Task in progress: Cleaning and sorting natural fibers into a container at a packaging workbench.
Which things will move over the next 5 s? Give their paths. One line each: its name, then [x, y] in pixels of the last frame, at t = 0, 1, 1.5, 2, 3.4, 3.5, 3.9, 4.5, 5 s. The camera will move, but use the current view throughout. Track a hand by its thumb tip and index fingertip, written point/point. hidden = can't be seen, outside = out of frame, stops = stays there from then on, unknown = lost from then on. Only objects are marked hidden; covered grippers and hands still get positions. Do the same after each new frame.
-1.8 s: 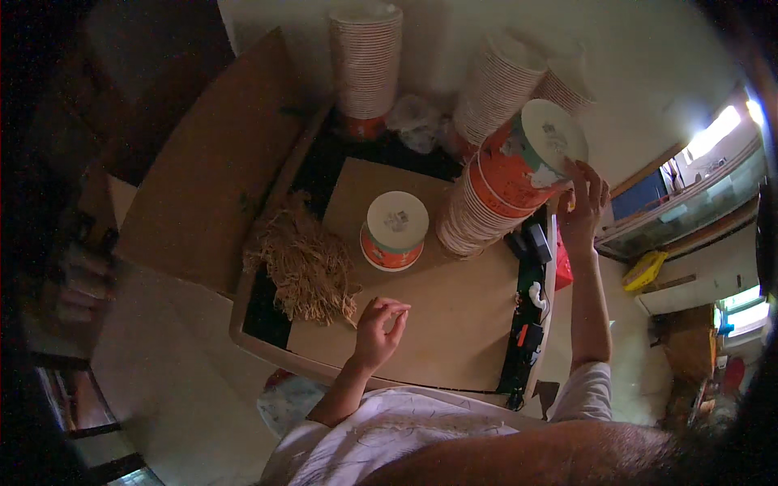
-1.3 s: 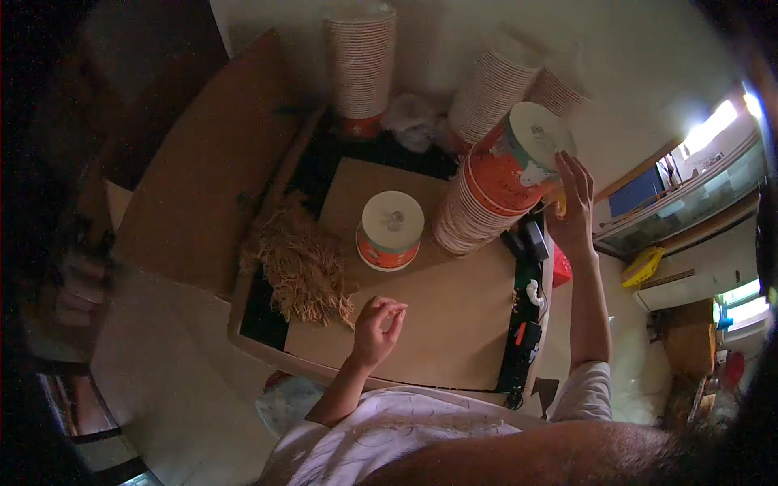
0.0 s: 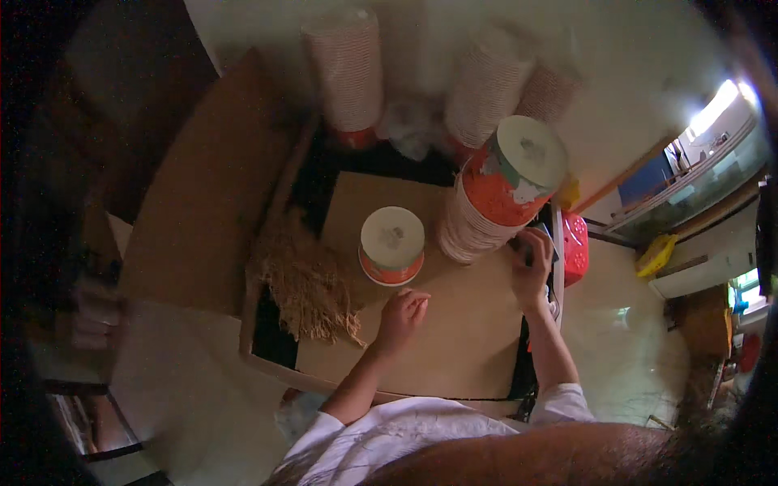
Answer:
orange and green paper bucket: [393, 244] [393, 244] [393, 244] [387, 248] [431, 333] [431, 335] [419, 350] [438, 343] [444, 355]
left hand: [423, 302]/[424, 298] [474, 249]/[463, 224] [368, 294]/[364, 289] [349, 256]/[348, 255] [342, 327]/[343, 330] [340, 328]/[342, 332] [340, 291]/[340, 292] [338, 287]/[332, 288] [389, 388]/[386, 391]
right hand: [524, 250]/[525, 233] [537, 227]/[537, 214] [450, 278]/[449, 274] [433, 250]/[426, 248] [456, 364]/[458, 358] [455, 365]/[457, 359] [466, 365]/[455, 355] [467, 364]/[460, 357] [403, 357]/[394, 362]

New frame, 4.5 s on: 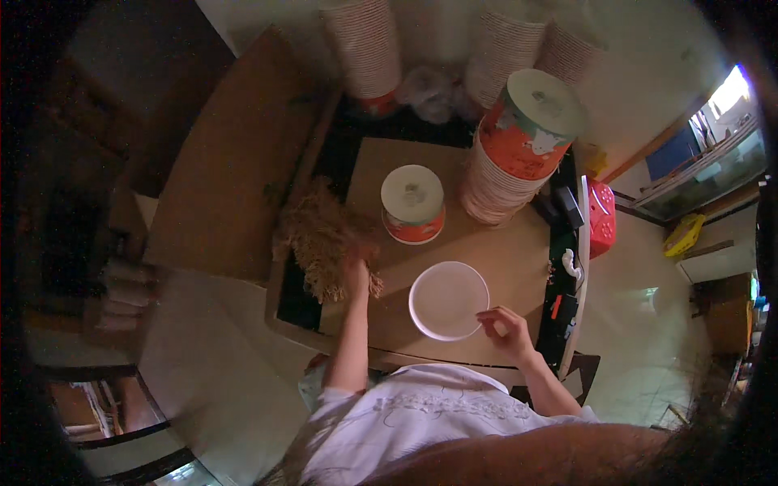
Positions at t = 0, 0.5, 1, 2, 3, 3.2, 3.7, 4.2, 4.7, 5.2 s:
orange and green paper bucket: [449, 300] [452, 310] [452, 310] [452, 310] [453, 313] [453, 314] [457, 313] [456, 310] [461, 337] [461, 338]
piece of brown twine: hidden [397, 334] [453, 324] [443, 334] [413, 318] [413, 318] [414, 318] [401, 343] [439, 299] [446, 301]
left hand: [354, 252]/[350, 255] [404, 352]/[401, 355] [420, 360]/[412, 361] [442, 339]/[445, 335] [399, 326]/[399, 317] [401, 325]/[400, 317] [406, 324]/[407, 318] [403, 317]/[408, 317] [438, 295]/[438, 296] [442, 309]/[438, 304]
right hand: [483, 327]/[476, 318] [416, 317]/[408, 323] [498, 292]/[494, 299] [450, 336]/[449, 343] [421, 321]/[425, 319] [419, 321]/[423, 319] [418, 321]/[423, 320] [404, 359]/[403, 351] [445, 300]/[448, 298] [452, 294]/[450, 295]

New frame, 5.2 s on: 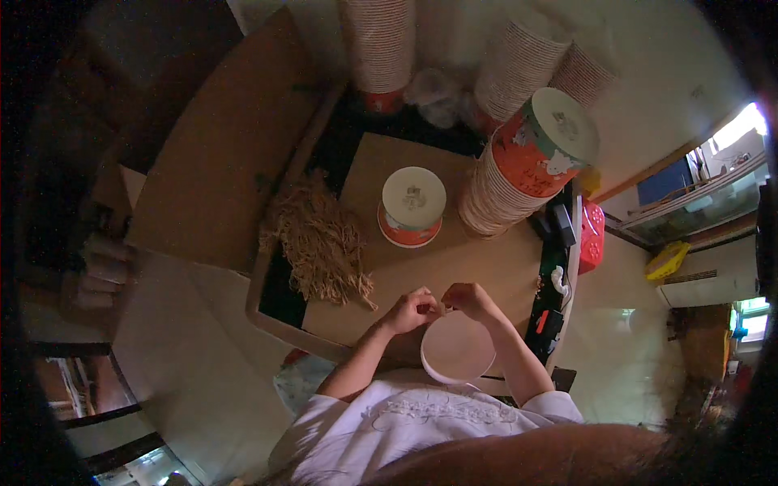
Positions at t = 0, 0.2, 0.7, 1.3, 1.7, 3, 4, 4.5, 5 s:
left hand: [437, 315]/[433, 310] [442, 313]/[445, 307] [440, 305]/[442, 305] [436, 303]/[441, 305] [435, 303]/[439, 306] [440, 312]/[440, 304] [428, 304]/[426, 304] [438, 296]/[439, 296] [436, 300]/[435, 299]

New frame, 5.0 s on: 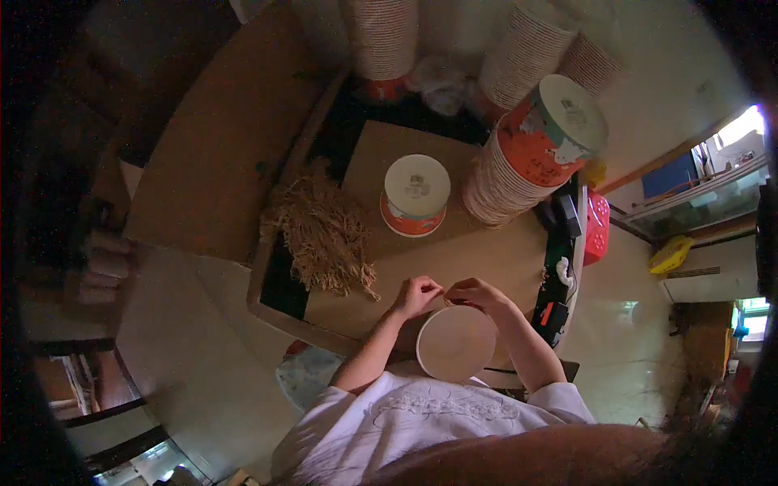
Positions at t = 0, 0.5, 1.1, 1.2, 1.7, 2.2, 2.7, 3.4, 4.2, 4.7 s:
orange and green paper bucket: [456, 343] [453, 340] [452, 346] [453, 345] [452, 349] [448, 318] [429, 320] [452, 320] stops
piece of brown twine: [445, 296] [444, 291] [451, 301] [452, 301] [455, 301] [494, 316] [530, 329] [476, 308] [470, 313] [471, 313]
left hand: [441, 290]/[440, 290] [446, 287]/[445, 286] [449, 298]/[451, 294] [447, 303]/[451, 298] [452, 302]/[453, 297] [415, 322]/[403, 312] [399, 297]/[402, 289] [433, 290]/[435, 283] [435, 287]/[438, 280] [434, 293]/[434, 276]
right hand: [451, 291]/[453, 300] [451, 290]/[451, 298] [456, 305]/[454, 309] [456, 304]/[454, 309] [460, 311]/[458, 314] [492, 310]/[485, 315] [603, 304]/[599, 302] [491, 308]/[488, 310] [477, 312]/[481, 309] [477, 313]/[479, 310]

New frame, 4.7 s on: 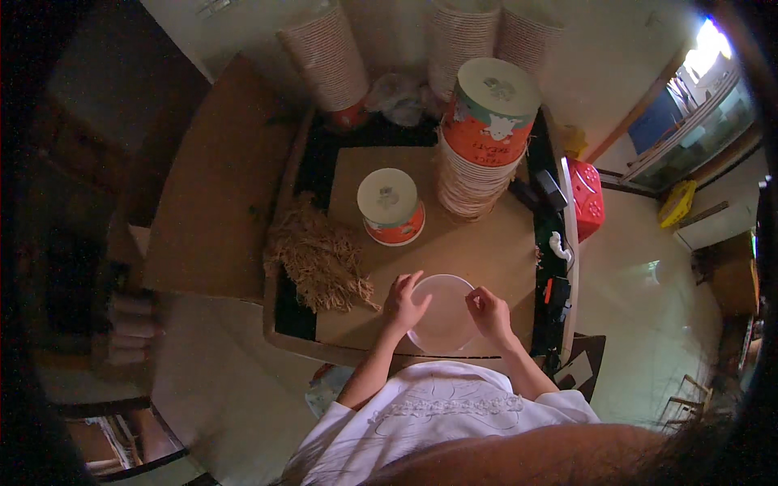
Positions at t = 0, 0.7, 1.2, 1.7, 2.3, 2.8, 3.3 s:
piece of brown twine: [464, 304] [431, 293] [430, 294] [431, 287] [424, 296] [425, 299] [427, 301]
left hand: [425, 292]/[420, 276] [405, 280]/[403, 272] [425, 293]/[422, 292] [417, 274]/[421, 271] [419, 283]/[429, 277] [418, 287]/[430, 281] [422, 294]/[430, 289]
right hand: [470, 303]/[472, 299] [438, 291]/[433, 294] [434, 296]/[433, 300] [434, 286]/[433, 290] [436, 288]/[430, 286] [434, 292]/[429, 290] [435, 295]/[430, 293]

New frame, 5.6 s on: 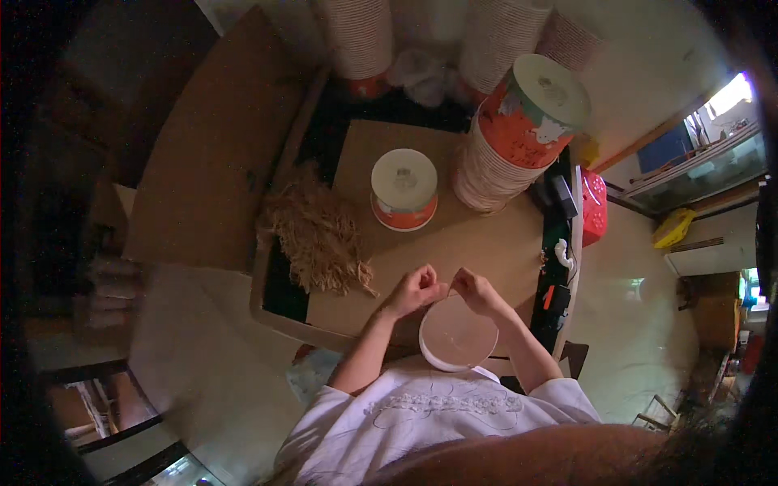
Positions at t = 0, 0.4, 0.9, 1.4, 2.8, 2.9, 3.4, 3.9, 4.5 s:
right hand: [456, 283]/[457, 284] [454, 283]/[455, 283] [453, 282]/[454, 281] [453, 287]/[451, 288] [445, 295]/[445, 290] [445, 298]/[443, 289] [444, 290]/[442, 288] [443, 287]/[443, 288] [438, 293]/[439, 291]

